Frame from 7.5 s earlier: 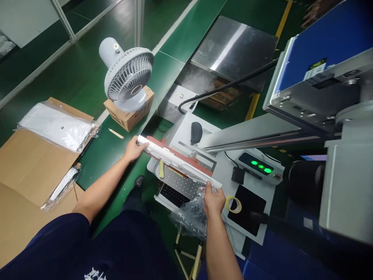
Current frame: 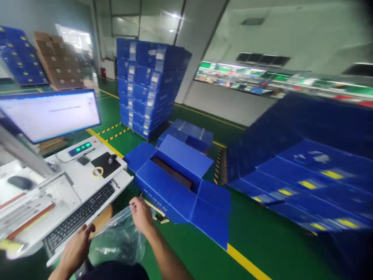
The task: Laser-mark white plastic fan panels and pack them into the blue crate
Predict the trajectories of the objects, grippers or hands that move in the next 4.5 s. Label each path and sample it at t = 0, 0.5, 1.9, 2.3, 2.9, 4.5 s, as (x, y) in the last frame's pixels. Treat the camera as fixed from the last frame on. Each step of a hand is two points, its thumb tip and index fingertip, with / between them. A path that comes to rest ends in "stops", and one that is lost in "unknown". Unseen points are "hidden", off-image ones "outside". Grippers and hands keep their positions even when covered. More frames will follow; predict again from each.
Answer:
white plastic fan panel: (23, 213) (23, 213) (38, 218) (35, 219) (35, 233) outside
clear plastic bag: (118, 240) (89, 257) (17, 253) (17, 253) (17, 253) (98, 240)
left hand: (88, 236)/(94, 231) (65, 270)/(69, 259) outside outside outside outside
right hand: (135, 207)/(131, 204) (100, 236)/(102, 231) (61, 200)/(72, 196) unknown

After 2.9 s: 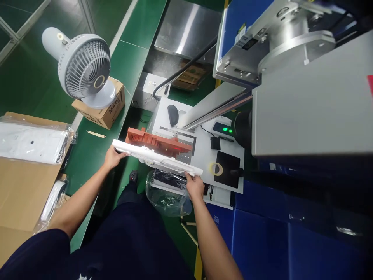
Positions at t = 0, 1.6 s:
white plastic fan panel: (157, 159) (175, 244)
clear plastic bag: (168, 194) outside
left hand: (128, 153)/(121, 146) outside
right hand: (185, 171)/(187, 173) (249, 247)/(240, 246)

